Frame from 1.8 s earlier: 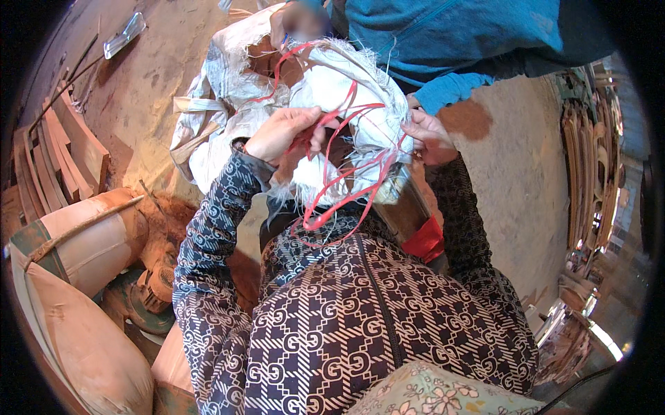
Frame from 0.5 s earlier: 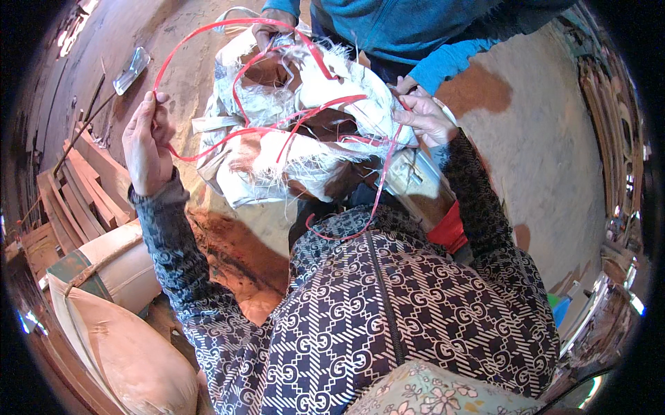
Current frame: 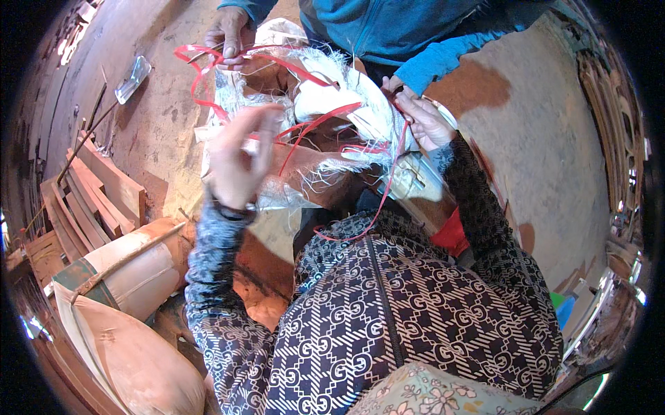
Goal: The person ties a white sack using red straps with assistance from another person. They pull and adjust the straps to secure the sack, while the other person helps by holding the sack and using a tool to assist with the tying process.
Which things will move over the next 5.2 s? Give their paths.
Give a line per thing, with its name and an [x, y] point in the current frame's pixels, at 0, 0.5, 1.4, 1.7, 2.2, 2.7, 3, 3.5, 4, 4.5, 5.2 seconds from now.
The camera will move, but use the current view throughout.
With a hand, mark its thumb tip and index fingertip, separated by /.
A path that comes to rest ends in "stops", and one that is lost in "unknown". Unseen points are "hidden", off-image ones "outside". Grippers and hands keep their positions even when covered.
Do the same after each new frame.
white woven sack: [301, 114] [286, 108] [286, 109] [294, 111] [299, 110] [311, 105] [311, 105] [311, 105] [311, 105] [300, 118] [296, 114]
short red strap: [338, 111] [335, 140] [326, 140] [313, 139] [313, 139] [348, 145] [373, 153] [365, 165] [349, 183] [355, 165] [355, 153]
left hand: [268, 119]/[275, 108] [320, 125]/[323, 133] [317, 147]/[334, 155] [288, 154]/[305, 161] [299, 168]/[315, 180] [356, 201]/[356, 197] [315, 128]/[318, 128] [363, 147]/[375, 139] [342, 153]/[360, 144] [343, 166]/[357, 161] [343, 151]/[344, 141]
right hand: [399, 97]/[388, 99] [377, 96]/[369, 104] [391, 98]/[388, 112] [398, 93]/[391, 107] [408, 104]/[404, 105] [344, 161]/[335, 166] [370, 142]/[358, 164] [346, 202]/[348, 200] [372, 209]/[372, 212] [365, 157]/[365, 156] [377, 160]/[380, 151]

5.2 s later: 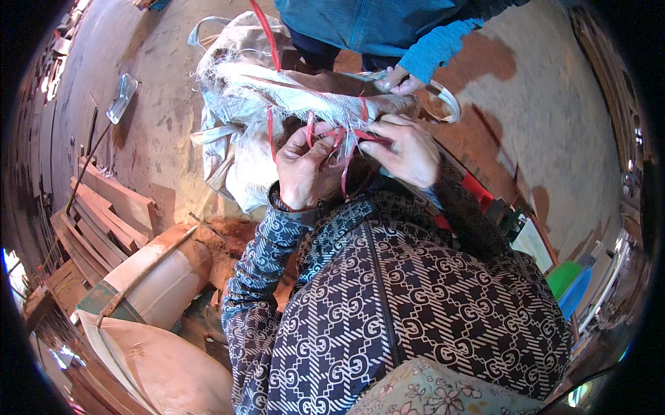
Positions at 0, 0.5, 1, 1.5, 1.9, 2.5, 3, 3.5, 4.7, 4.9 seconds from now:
white woven sack: [275, 109] [271, 116] [271, 116] [271, 116] [271, 116] [271, 116] [271, 116] [277, 121] [270, 125] [268, 126]
short red strap: [343, 138] [335, 149] [355, 153] [366, 126] [370, 139] [368, 124] [371, 130] [386, 126] [377, 160] [375, 158]
left hand: [330, 138]/[330, 128] [343, 157]/[332, 132] [342, 148]/[345, 146] [348, 138]/[354, 131] [341, 143]/[344, 143] [348, 145]/[347, 145] [340, 155]/[340, 133] [360, 125]/[365, 133] [342, 156]/[349, 157] [343, 142]/[348, 140]
right hand: [367, 143]/[370, 132] [354, 156]/[343, 138] [382, 155]/[386, 160] [419, 88]/[416, 106] [434, 127]/[430, 133] [371, 131]/[359, 136] [397, 113]/[383, 124] [403, 111]/[391, 123] [370, 174]/[365, 172] [368, 173]/[366, 172]

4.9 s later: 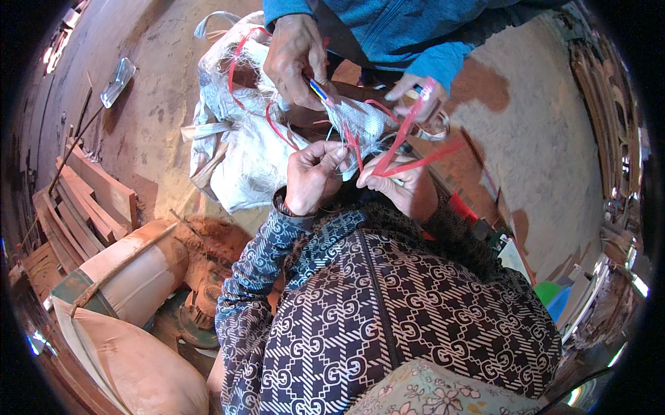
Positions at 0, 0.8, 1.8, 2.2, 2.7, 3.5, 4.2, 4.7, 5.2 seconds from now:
white woven sack: [275, 124] [271, 122] [264, 142] stops
short red strap: [374, 169] [360, 108] [338, 201] [346, 196] [337, 162] [301, 143] [311, 134] [339, 149] [315, 153]
left hand: [344, 150]/[348, 149] [345, 133]/[354, 131] [330, 165]/[337, 168] [335, 159]/[339, 156] [336, 157]/[330, 157] [341, 157]/[336, 146] [347, 155]/[335, 150] [346, 152]/[333, 146] [331, 160]/[322, 158]
right hand: [367, 182]/[364, 182] [375, 76]/[362, 84] [354, 192]/[338, 165] [359, 173]/[352, 167] [335, 154]/[331, 149] [341, 140]/[339, 138] [353, 149]/[350, 142] [350, 147]/[350, 140] [332, 157]/[333, 153]

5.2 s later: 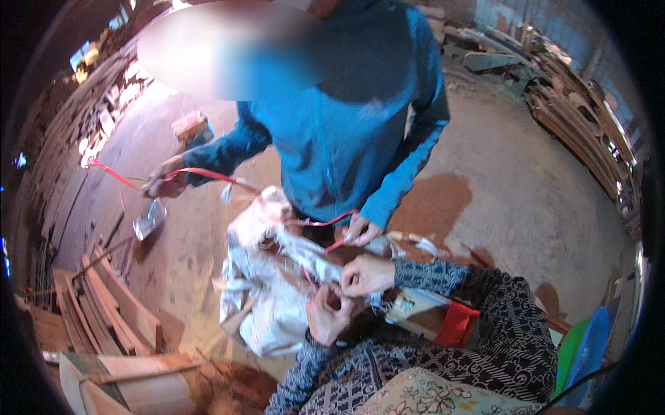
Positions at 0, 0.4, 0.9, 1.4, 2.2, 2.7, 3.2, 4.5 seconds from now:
white woven sack: [281, 275] [281, 275] [257, 304] [240, 306] [247, 304] [269, 292] stops
short red strap: [335, 290] [332, 291] [326, 299] [318, 295] [306, 288] [312, 300] [316, 293] [318, 288]
left hand: [347, 294]/[341, 293] [344, 294]/[336, 292] [331, 297]/[328, 297] [320, 306]/[311, 297] [309, 294]/[304, 293] [314, 313]/[314, 312] [322, 313]/[318, 308] [312, 313]/[319, 312]
right hand: [349, 293]/[349, 290] [341, 295]/[345, 291] [336, 292]/[334, 294] [331, 291]/[321, 292] [320, 289]/[317, 287] [334, 286]/[331, 274] [343, 253]/[343, 249] [317, 259]/[312, 262]

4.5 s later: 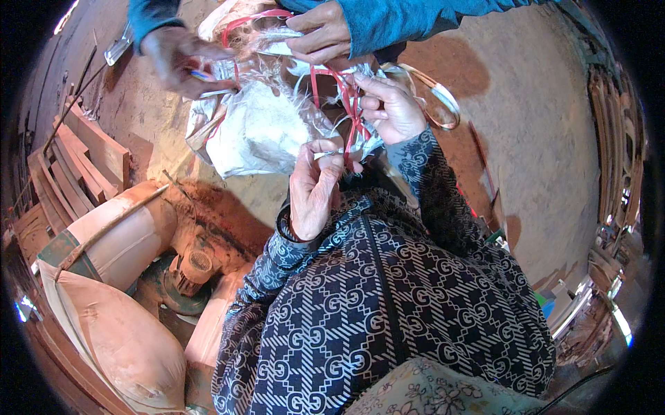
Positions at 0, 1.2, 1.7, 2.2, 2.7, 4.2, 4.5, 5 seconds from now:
white woven sack: [275, 109] [286, 113] [276, 128] [304, 105] [350, 94] [357, 104] [358, 111] [345, 106]
short red strap: [353, 119] [364, 143] [356, 143] [475, 74] stops
left hand: [336, 155]/[343, 154] [344, 189]/[341, 200] [348, 197]/[347, 198] [280, 109]/[276, 98] [345, 78]/[345, 62] [352, 91]/[351, 84] [333, 93]/[336, 84] [335, 80]/[338, 67]
right hand: [359, 76]/[348, 77] [364, 138]/[370, 147] [371, 156]/[371, 142] [429, 111]/[427, 105] [417, 138]/[423, 130] [428, 123]/[436, 111] [428, 123]/[436, 109] [345, 142]/[351, 109]

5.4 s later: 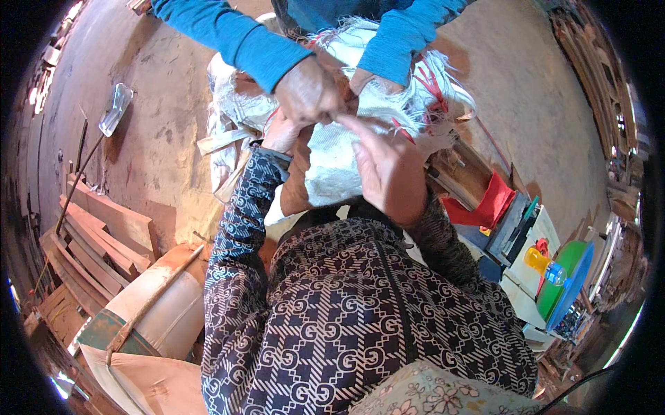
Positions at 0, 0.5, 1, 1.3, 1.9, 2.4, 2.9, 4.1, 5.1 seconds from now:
white woven sack: [327, 140] [336, 135] [342, 131] [338, 137] [333, 131] [327, 117] [307, 117] stops
long red strap: [268, 122] [268, 122] [268, 122] [269, 111] [272, 89] [275, 71] [281, 145] [282, 223] [252, 121]
left hand: [315, 109]/[314, 104] [314, 102]/[312, 97] [327, 105]/[335, 95] [319, 119]/[322, 109] [306, 101]/[298, 84] [274, 83]/[282, 85] [254, 205]/[272, 228] [244, 161]/[242, 155] [293, 157]/[297, 157]
right hand: [353, 147]/[344, 121] [355, 104]/[345, 85] [404, 116]/[413, 105] [401, 134]/[409, 126] [408, 136]/[408, 122] [409, 138]/[408, 124] [313, 225]/[307, 170] [402, 148]/[395, 164] [307, 147]/[290, 135]

